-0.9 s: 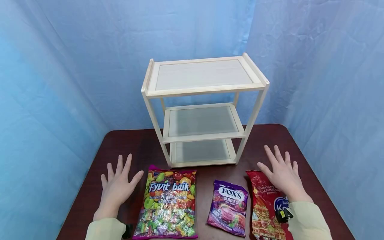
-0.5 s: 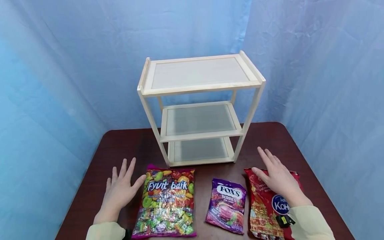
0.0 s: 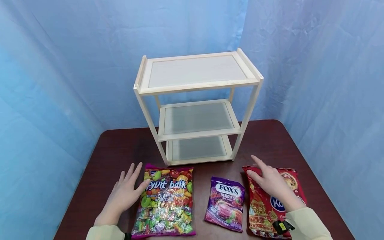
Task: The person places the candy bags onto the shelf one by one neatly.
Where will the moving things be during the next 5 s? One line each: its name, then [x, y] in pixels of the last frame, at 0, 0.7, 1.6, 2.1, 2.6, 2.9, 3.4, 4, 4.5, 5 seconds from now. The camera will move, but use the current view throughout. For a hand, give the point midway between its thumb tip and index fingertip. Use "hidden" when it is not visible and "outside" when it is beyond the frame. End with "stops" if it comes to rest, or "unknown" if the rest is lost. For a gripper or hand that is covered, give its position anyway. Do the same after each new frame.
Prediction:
left hand: [146, 170] [153, 176] [160, 185] [160, 188] [151, 189] [149, 183] [153, 164] [153, 146] [157, 138] [156, 134]
right hand: [251, 163] [242, 175] [236, 188] [228, 193] [232, 191] [234, 193] [232, 193] stops

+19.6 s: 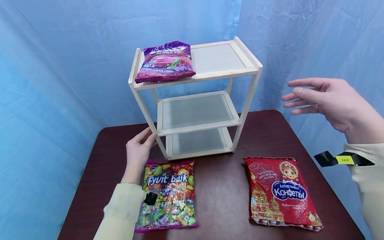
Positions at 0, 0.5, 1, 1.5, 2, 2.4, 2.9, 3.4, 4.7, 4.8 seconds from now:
right hand: [292, 88] [296, 121] [304, 145] [308, 162] [309, 172] [306, 176] [299, 179] [298, 180] [292, 172] [292, 170]

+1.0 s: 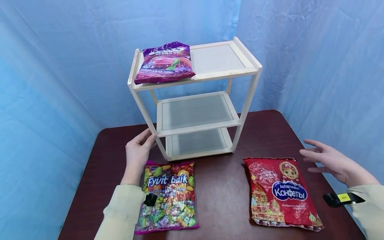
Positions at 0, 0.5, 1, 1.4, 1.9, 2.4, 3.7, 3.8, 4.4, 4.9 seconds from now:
red Russian candy bag: [280, 193] [280, 193] [280, 193] [280, 193] [279, 192] [276, 192] [275, 189] [275, 188] [277, 187] [275, 185]
right hand: [304, 146] [308, 162] [309, 172] [306, 176] [299, 180] [298, 180] [292, 172] [292, 171] [290, 167] [287, 164]

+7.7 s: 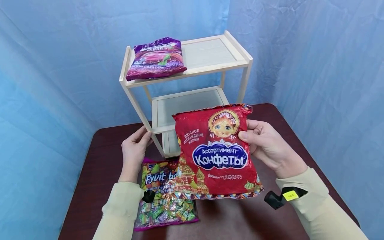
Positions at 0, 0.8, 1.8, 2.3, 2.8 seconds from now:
red Russian candy bag: [217, 153] [199, 135] [194, 132] [195, 127] [192, 126]
right hand: [236, 129] [226, 117] [221, 118] [220, 113] [218, 111]

